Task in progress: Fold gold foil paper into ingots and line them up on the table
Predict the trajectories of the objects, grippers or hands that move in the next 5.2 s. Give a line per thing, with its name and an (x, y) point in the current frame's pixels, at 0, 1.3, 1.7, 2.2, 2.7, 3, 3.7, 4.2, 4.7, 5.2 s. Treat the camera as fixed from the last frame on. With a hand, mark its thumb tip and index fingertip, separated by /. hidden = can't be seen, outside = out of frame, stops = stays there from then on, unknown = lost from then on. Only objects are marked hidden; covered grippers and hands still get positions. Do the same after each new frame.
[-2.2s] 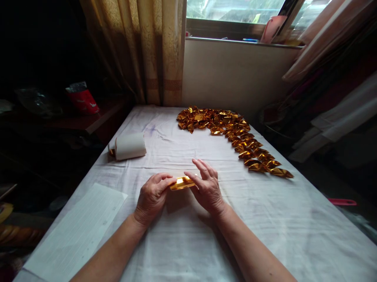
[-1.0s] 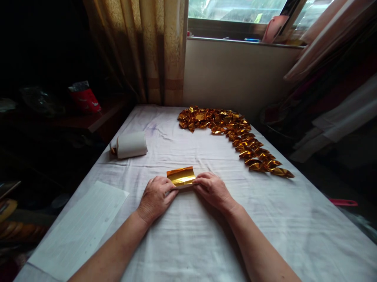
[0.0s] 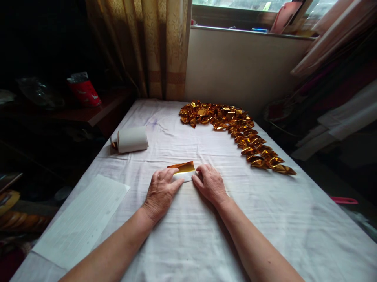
left hand: (178, 183)/(184, 180) (169, 190)/(172, 185) (177, 181)/(175, 173) (175, 181)/(174, 176) (172, 176)/(167, 179) (171, 174)/(165, 159) (183, 193)/(183, 177) (180, 194)/(182, 177) (177, 186)/(179, 187) (176, 180)/(179, 177)
right hand: (195, 174)/(197, 173) (197, 173)/(196, 168) (194, 178)/(194, 169) (192, 179)/(190, 169) (193, 178)/(191, 178) (194, 172)/(193, 177) (200, 187)/(192, 169) (195, 183)/(190, 178) (192, 183)/(188, 183) (192, 172)/(192, 175)

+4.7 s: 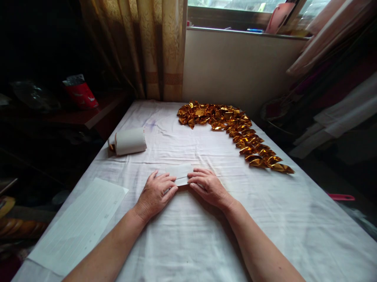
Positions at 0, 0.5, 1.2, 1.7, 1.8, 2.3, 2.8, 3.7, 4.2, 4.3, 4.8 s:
left hand: (176, 188)/(178, 189) (175, 181)/(178, 178) (176, 186)/(179, 179) (178, 187)/(179, 179) (178, 189)/(182, 178) (178, 196)/(181, 183) (171, 201)/(174, 186) (170, 198)/(174, 184) (177, 195)/(181, 191) (176, 193)/(178, 191) (178, 188)/(176, 188)
right hand: (191, 184)/(187, 184) (191, 173)/(191, 176) (190, 173)/(191, 174) (187, 174)/(189, 175) (184, 176)/(189, 175) (192, 175)/(189, 174) (193, 174)/(189, 175) (189, 190)/(189, 174) (183, 191)/(177, 188) (182, 190)/(177, 187) (181, 188)/(178, 187)

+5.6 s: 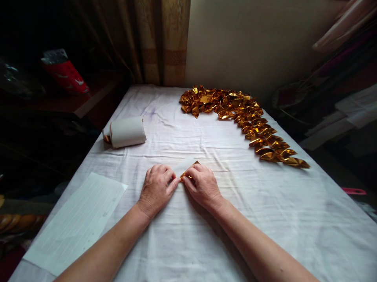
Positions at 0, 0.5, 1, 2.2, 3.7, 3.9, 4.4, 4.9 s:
left hand: (178, 179)/(174, 181) (177, 179)/(174, 180) (174, 178)/(176, 178) (174, 172)/(178, 174) (186, 177)/(178, 174) (186, 177)/(177, 174) (185, 177)/(177, 172) (182, 175)/(177, 172)
right hand: (184, 177)/(186, 180) (182, 178)/(186, 179) (188, 179)/(185, 180) (194, 175)/(189, 175) (192, 174)/(195, 176) (192, 174)/(194, 176) (194, 172)/(192, 173) (191, 179)/(187, 176)

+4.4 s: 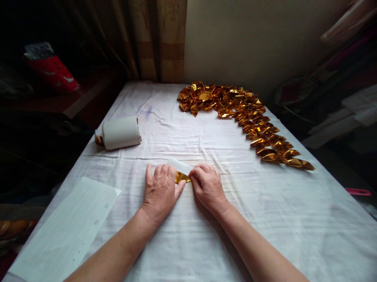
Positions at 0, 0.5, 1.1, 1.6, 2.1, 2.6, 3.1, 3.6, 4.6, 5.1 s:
left hand: (182, 180)/(174, 175) (179, 179)/(174, 175) (170, 180)/(172, 174) (173, 178)/(172, 178) (173, 176)/(173, 174) (172, 174)/(172, 171) (170, 176)/(170, 173) (171, 177)/(174, 174) (167, 180)/(173, 171) (185, 194)/(185, 175)
right hand: (192, 175)/(190, 176) (188, 183)/(184, 180) (185, 185)/(185, 181) (188, 180)/(186, 180) (189, 173)/(191, 178) (190, 171)/(191, 174) (190, 171)/(191, 173) (194, 170)/(190, 171) (186, 187)/(185, 170) (193, 190)/(191, 173)

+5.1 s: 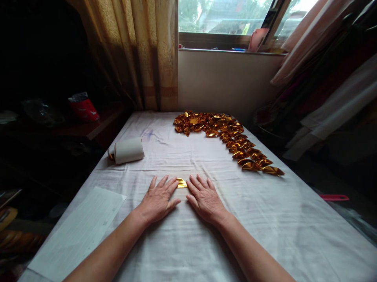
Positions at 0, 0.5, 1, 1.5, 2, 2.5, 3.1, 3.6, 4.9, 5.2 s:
gold foil paper sheet: (182, 183) (186, 184) (187, 184) (177, 186) (177, 187) (175, 186) (175, 186) (174, 186) (177, 184) (173, 182)
left hand: (180, 199)/(181, 183) (181, 185)/(181, 183) (186, 186)/(183, 188) (175, 190)/(177, 192) (170, 192)/(175, 193) (174, 197)/(173, 197) (175, 198)/(173, 197) (175, 198)/(172, 197) (172, 199)/(173, 195) (170, 193)/(168, 191)
right hand: (187, 195)/(186, 182) (193, 188)/(188, 180) (199, 190)/(186, 180) (191, 191)/(182, 185) (187, 194)/(182, 193) (181, 197)/(179, 200) (179, 194)/(180, 196) (180, 194)/(181, 193) (191, 183)/(185, 181) (183, 196)/(179, 199)

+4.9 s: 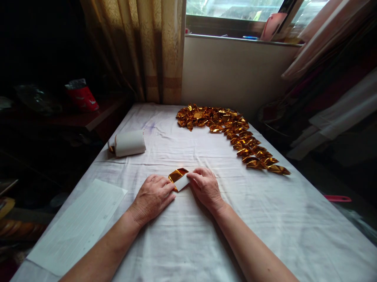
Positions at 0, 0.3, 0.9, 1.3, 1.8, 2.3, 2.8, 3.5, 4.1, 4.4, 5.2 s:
left hand: (174, 194)/(175, 190) (172, 188)/(169, 186) (175, 188)/(170, 183) (179, 191)/(170, 183) (177, 193)/(169, 184) (179, 189)/(170, 183) (178, 187)/(171, 182) (178, 187)/(172, 181) (169, 192)/(169, 186) (167, 188)/(169, 184) (169, 182)/(168, 184)
right hand: (192, 179)/(187, 176) (185, 192)/(180, 195) (193, 193)/(182, 186) (192, 192)/(181, 184) (187, 189)/(180, 186) (183, 187)/(181, 187) (184, 185)/(181, 184) (187, 184)/(183, 183) (181, 190)/(178, 189) (180, 192)/(177, 189) (184, 183)/(181, 184)

